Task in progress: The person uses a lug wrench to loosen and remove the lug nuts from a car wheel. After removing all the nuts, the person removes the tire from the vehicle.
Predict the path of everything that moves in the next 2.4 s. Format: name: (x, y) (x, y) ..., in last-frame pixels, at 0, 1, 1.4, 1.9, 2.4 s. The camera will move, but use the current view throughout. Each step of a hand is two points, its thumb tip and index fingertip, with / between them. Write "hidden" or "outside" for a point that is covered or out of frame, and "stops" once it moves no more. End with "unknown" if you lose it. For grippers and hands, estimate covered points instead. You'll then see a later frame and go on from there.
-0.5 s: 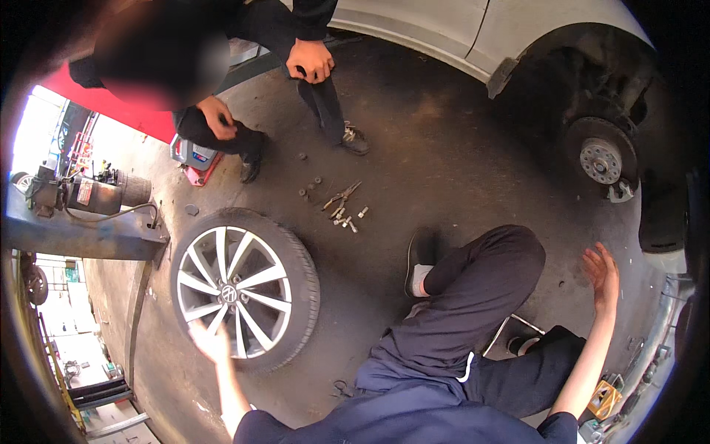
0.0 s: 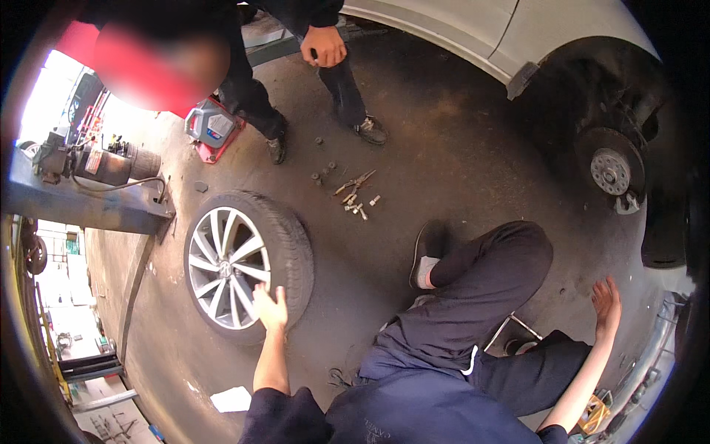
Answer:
car wheel with silver alloy rim: (244, 265) (370, 321) stops
metal cross lug wrench: (511, 316) (518, 304) (534, 308) (586, 343) (543, 424)
left hand: (280, 289)/(261, 286) (334, 223)/(309, 209) (456, 165)/(423, 146) outside outside
right hand: (616, 288)/(609, 278) (486, 335)/(489, 338) (512, 339)/(510, 342) (564, 376)/(557, 381) outside

